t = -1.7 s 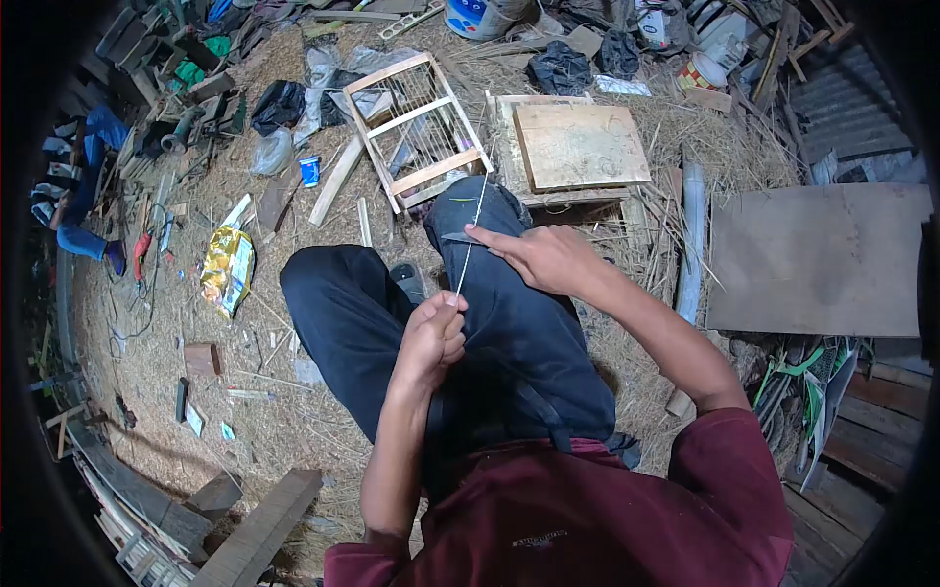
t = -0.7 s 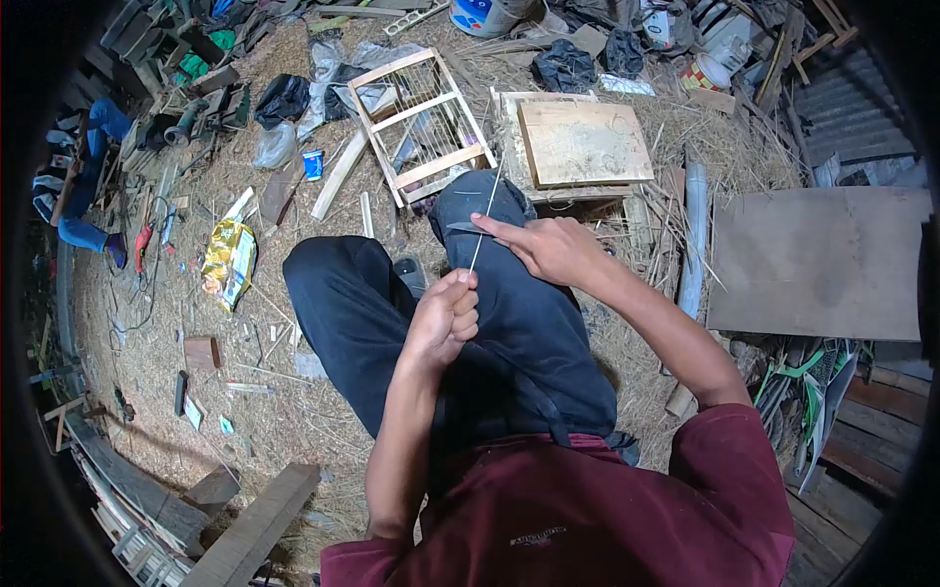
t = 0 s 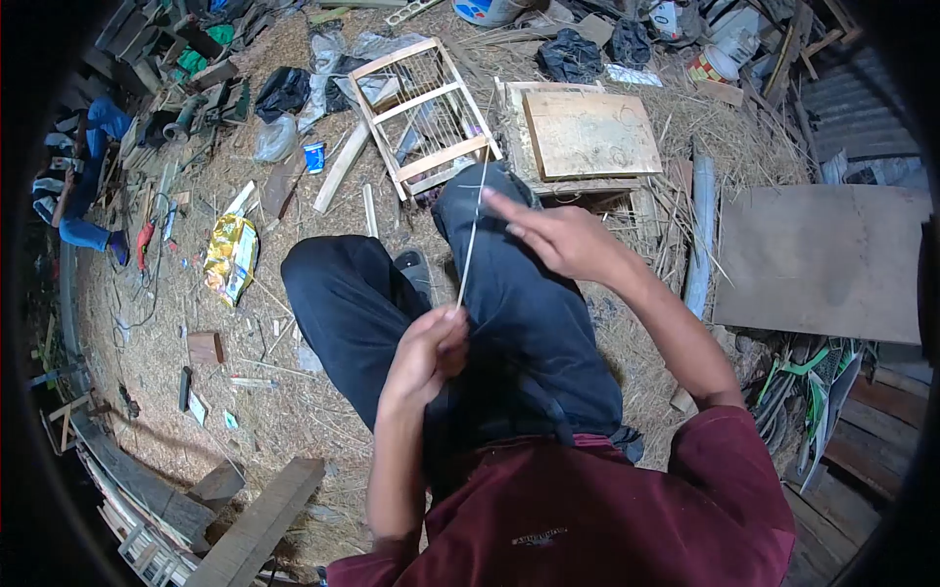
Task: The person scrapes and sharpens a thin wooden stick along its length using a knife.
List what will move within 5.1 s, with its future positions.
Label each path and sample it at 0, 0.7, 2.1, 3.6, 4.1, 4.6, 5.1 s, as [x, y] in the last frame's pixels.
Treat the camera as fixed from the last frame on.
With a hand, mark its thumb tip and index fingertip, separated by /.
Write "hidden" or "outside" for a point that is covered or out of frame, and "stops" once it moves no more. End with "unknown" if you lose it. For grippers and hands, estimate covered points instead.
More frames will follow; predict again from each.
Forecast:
thin wooden stick: [473, 235] [451, 277] [483, 229] [467, 307] [488, 237] [488, 247] [467, 287]
knife with black handle: [502, 216] [512, 192] [497, 233] [504, 208] [508, 210] [500, 241] [509, 196]
left hand: [456, 309]/[459, 324] [426, 373]/[430, 385] [469, 282]/[479, 295] [438, 398]/[446, 412] [472, 297]/[478, 306] [471, 300]/[480, 313] [440, 374]/[449, 388]
right hand: [516, 232]/[488, 195] [530, 210]/[505, 177] [515, 239]/[483, 214] [529, 224]/[498, 194] [533, 223]/[502, 194] [514, 252]/[482, 226] [526, 214]/[500, 181]

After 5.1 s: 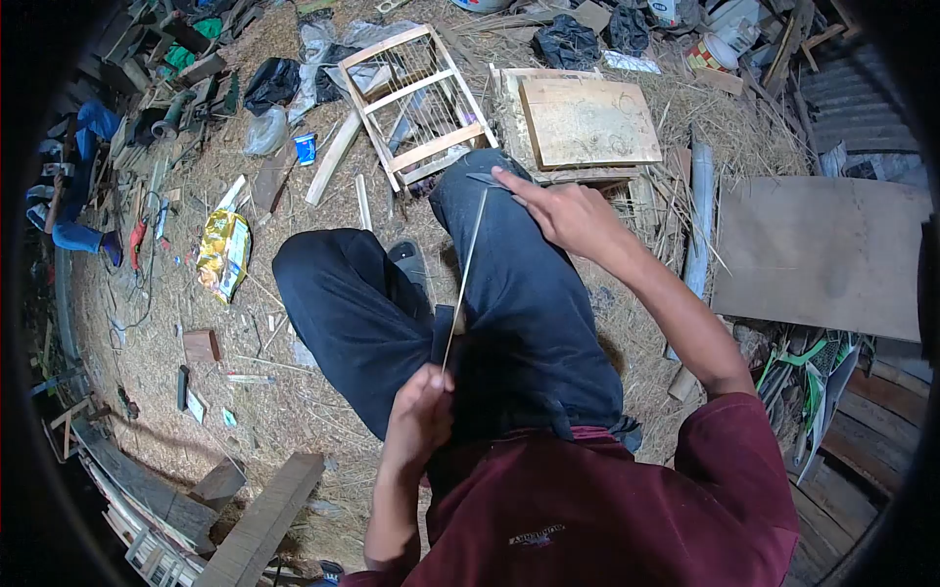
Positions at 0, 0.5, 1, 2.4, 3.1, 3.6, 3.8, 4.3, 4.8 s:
thin wooden stick: [464, 283] [481, 237] [467, 299] [458, 248] [428, 365] [274, 275] [226, 240] [268, 228] [364, 255]
knife with black handle: [507, 188] [494, 232] [504, 199] [600, 133] [517, 142] [502, 264] [521, 222] [508, 156] [528, 127]
left hand: [438, 374]/[447, 388] [466, 296]/[474, 310] [447, 393]/[453, 405] [451, 316]/[464, 325] [408, 377]/[440, 348] [243, 262]/[252, 228] [223, 252]/[227, 224] [191, 281]/[193, 260] [149, 316]/[142, 284]
right hand: [524, 207]/[497, 173] [517, 237]/[482, 213] [523, 213]/[495, 182] [551, 127]/[541, 130] [383, 195]/[380, 178] [442, 302]/[429, 300] [447, 268]/[444, 259] [442, 157]/[436, 161] [468, 150]/[471, 157]

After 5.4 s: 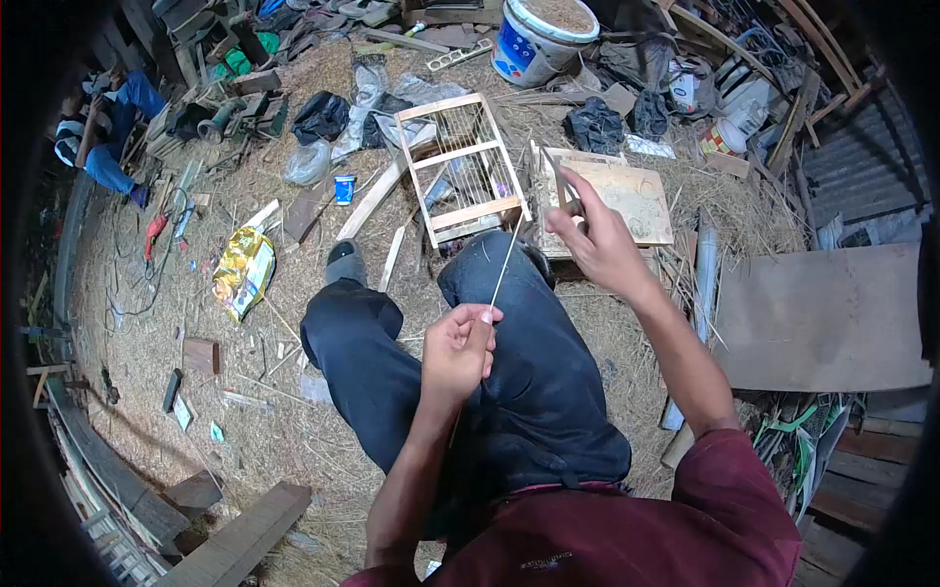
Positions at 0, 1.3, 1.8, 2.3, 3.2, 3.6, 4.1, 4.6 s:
thin wooden stick: [489, 311] [489, 369] [502, 315] [498, 349] [499, 339] [498, 348] [508, 330] [492, 379]
knife with black handle: [566, 203] [544, 269] [517, 305] [555, 273] [529, 307] [521, 297] [523, 311] [521, 295]
left hand: [490, 313]/[500, 318] [480, 391]/[488, 394] [499, 321]/[509, 326] [490, 362]/[503, 369] [493, 344]/[505, 352] [492, 355]/[504, 367] [503, 324]/[513, 337] [481, 385]/[491, 398]
right hand: [548, 215]/[542, 193] [560, 299]/[542, 252] [552, 324]/[513, 290] [558, 297]/[541, 254] [551, 325]/[519, 289] [552, 315]/[518, 283] [555, 328]/[518, 295] [553, 314]/[519, 283]

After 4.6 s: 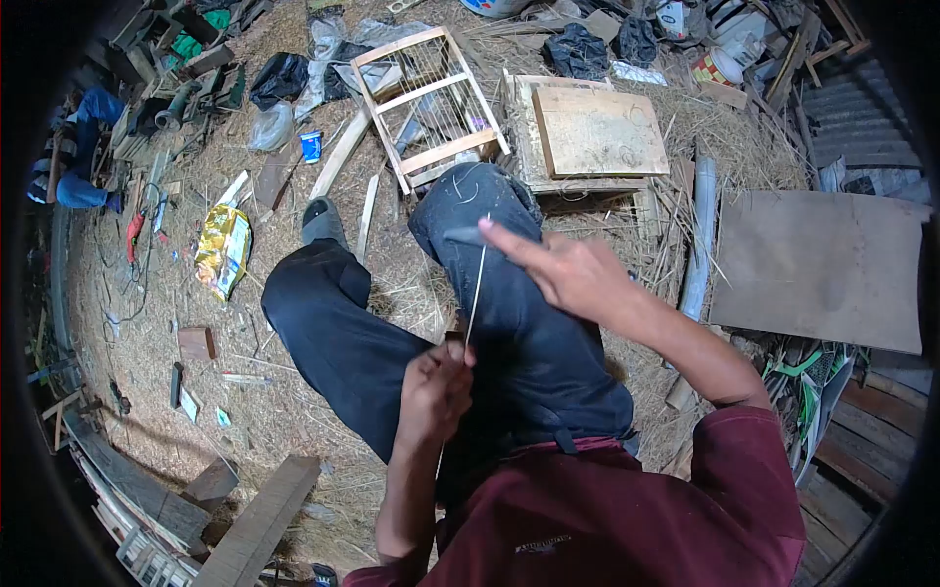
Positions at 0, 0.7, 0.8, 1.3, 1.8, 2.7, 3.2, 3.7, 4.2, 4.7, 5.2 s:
thin wooden stick: [467, 340] [473, 295] [468, 317] [471, 303] [467, 387] [416, 289] [291, 205] [281, 215] [432, 242] [487, 216] [476, 271]
knife with black handle: [492, 241] [489, 260] [489, 254] [486, 259] [496, 239] [457, 115] [442, 228] [464, 198] [527, 182] [484, 252] [497, 236]
left hand: [454, 348]/[468, 362] [464, 295]/[475, 309] [458, 325]/[468, 339] [465, 305]/[479, 320] [456, 405]/[468, 417] [419, 308]/[439, 297] [312, 229]/[325, 208] [106, 286]/[83, 266] [426, 278]/[447, 288] [480, 262]/[498, 274] [462, 341]/[481, 354]
right hand: [532, 260]/[488, 227] [529, 273]/[479, 244] [528, 271]/[480, 240] [533, 275]/[479, 247] [532, 259]/[489, 224] [396, 115]/[397, 126] [413, 266]/[416, 252] [458, 231]/[456, 212] [524, 196]/[505, 127] [532, 268]/[483, 244] [539, 259]/[492, 223]

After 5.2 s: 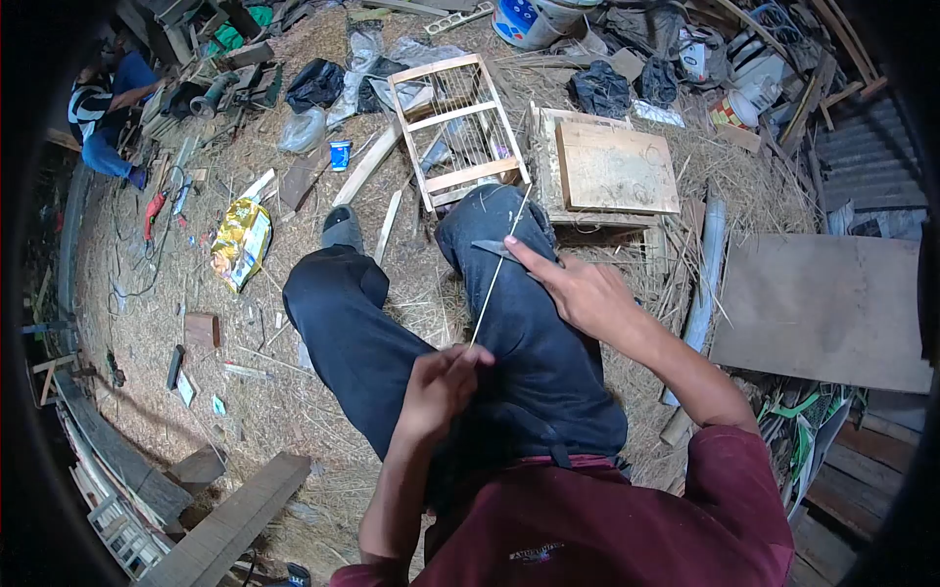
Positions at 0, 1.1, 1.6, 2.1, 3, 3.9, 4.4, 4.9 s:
thin wooden stick: [492, 286] [484, 313] [507, 251] [483, 319] [490, 295] [493, 305] [497, 285] [500, 290]
knife with black handle: [514, 255] [537, 234] [513, 271] [532, 242] [515, 251] [512, 263] [503, 285] [511, 253]
left hand: [473, 349]/[489, 364] [450, 391]/[462, 395] [494, 288]/[502, 296] [443, 403]/[453, 413] [470, 368]/[467, 372] [468, 380]/[469, 386] [489, 305]/[495, 312] [476, 362]/[479, 365]
right hand: [550, 280]/[511, 243] [560, 260]/[536, 218] [543, 292]/[505, 261] [556, 274]/[533, 233] [544, 277]/[513, 241] [540, 284]/[511, 248] [535, 299]/[497, 268] [539, 272]/[510, 239]

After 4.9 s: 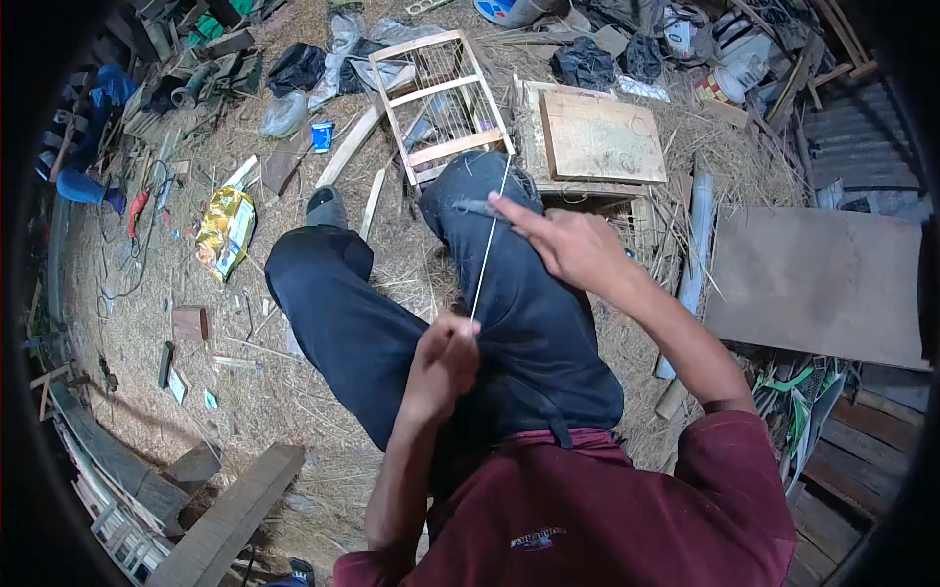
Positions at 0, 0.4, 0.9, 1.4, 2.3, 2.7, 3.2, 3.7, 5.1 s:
thin wooden stick: [488, 252] [472, 246] [486, 248] [469, 300] [486, 264] [456, 259] [491, 251] [476, 242] [467, 297]
knife with black handle: [498, 214] [506, 227] [497, 232] [501, 225] [520, 197] [555, 182] [518, 210] [512, 229] [525, 189]
left hand: [465, 328]/[469, 332] [456, 309]/[462, 312] [459, 315]/[468, 320] [447, 377]/[450, 386] [462, 344]/[463, 352] [448, 326]/[458, 330] [475, 311]/[476, 322] [465, 295]/[461, 303] [442, 389]/[449, 397]
right hand: [527, 234]/[496, 199] [526, 243]/[495, 203] [529, 249]/[494, 218] [532, 245]/[500, 207] [518, 207]/[542, 213] [557, 196]/[554, 190] [530, 226]/[540, 221] [519, 239]/[530, 235] [531, 201]/[544, 201]

